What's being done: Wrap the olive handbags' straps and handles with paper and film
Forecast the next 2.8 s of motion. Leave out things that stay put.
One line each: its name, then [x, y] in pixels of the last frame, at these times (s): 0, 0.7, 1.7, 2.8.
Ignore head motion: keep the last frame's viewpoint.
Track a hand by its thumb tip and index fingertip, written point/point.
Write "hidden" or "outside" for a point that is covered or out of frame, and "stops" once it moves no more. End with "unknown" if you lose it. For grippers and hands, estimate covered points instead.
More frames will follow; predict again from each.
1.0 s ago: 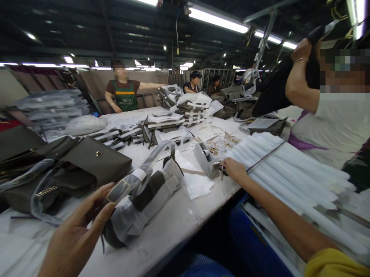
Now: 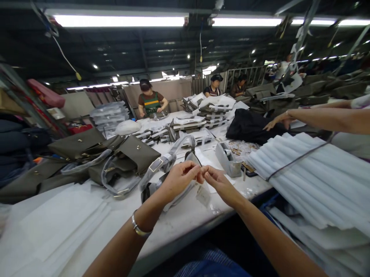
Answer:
olive handbag wrapped in paper and film: [169, 178] [169, 178] [162, 181] [157, 185]
small hang tag with string: [203, 196] [192, 186] hidden [146, 180]
left hand: [201, 167]/[201, 176] [194, 160]/[195, 170] [150, 175]/[154, 171] [138, 178]/[139, 163]
right hand: [205, 173]/[202, 179] [187, 196]/[184, 185] [157, 178]/[154, 182] [146, 182]/[144, 176]

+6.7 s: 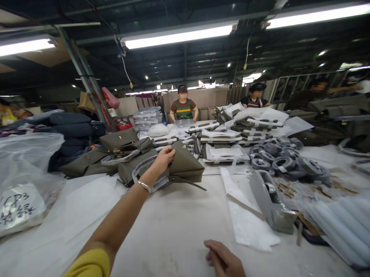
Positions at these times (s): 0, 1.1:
olive handbag with gold clasp: [184, 163] [177, 234]
left hand: [177, 149]/[177, 150] [166, 271]/[177, 228]

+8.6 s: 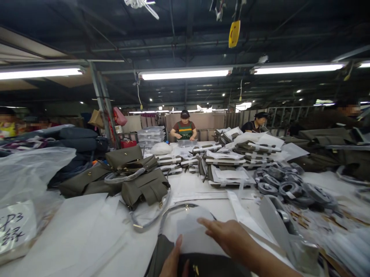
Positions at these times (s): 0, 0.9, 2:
olive handbag with gold clasp: [191, 258] [195, 274] outside
white wrapping paper sheet: [193, 231] [188, 243] [189, 254]
left hand: [181, 257]/[178, 237] outside/[197, 267] outside/[198, 260]
right hand: [210, 231]/[200, 220] [217, 226]/[209, 204] outside/[192, 266]

